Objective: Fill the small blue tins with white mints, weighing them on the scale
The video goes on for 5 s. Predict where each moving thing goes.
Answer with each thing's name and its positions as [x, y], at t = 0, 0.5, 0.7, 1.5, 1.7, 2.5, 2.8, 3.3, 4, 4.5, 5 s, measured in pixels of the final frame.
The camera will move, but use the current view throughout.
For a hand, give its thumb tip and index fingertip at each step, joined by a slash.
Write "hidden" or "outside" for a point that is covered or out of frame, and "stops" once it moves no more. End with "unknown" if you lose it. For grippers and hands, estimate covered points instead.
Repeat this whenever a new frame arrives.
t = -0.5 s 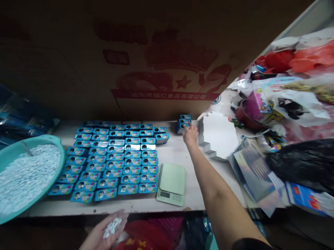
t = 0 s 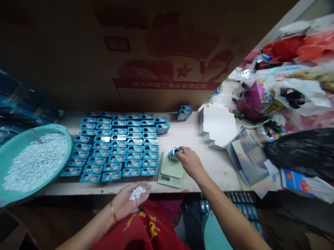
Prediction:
small blue tin: [174, 153] [174, 168] [174, 168] [174, 168] [174, 168] [174, 168] [174, 168] [174, 168] [165, 186] [169, 182] [177, 170]
handful of white mints: [138, 193] [140, 199] [138, 205] [145, 191] [142, 198] [141, 204] [140, 206] [139, 200] [152, 181] [148, 183] [144, 184]
left hand: [141, 183]/[146, 183] [146, 185]/[151, 188] [144, 191]/[147, 193] [148, 181]/[154, 180] [148, 190]/[153, 189] [149, 201]/[150, 204] [147, 197]/[150, 198] [144, 191]/[148, 189] [155, 169]/[157, 174] [161, 175]/[161, 172] [147, 178]/[149, 175]
right hand: [180, 155]/[177, 153] [147, 204]/[141, 192] [146, 207]/[141, 202] [176, 169]/[171, 164] [170, 183]/[166, 180] [144, 216]/[139, 212] [183, 178]/[188, 167] [176, 171]/[179, 164] [173, 192]/[169, 179] [175, 187]/[172, 175] [178, 174]/[184, 163]

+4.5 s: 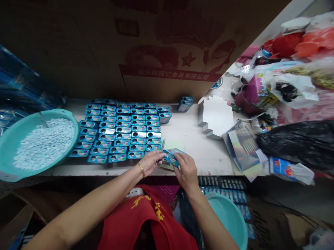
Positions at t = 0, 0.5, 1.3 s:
small blue tin: [171, 158] [178, 152] [178, 151]
handful of white mints: [152, 161] [148, 163] [136, 173]
left hand: [163, 154]/[164, 152] [151, 158]/[153, 155] [140, 171]/[143, 164]
right hand: [176, 164]/[174, 153] [178, 155]/[184, 147] [186, 158]/[192, 148]

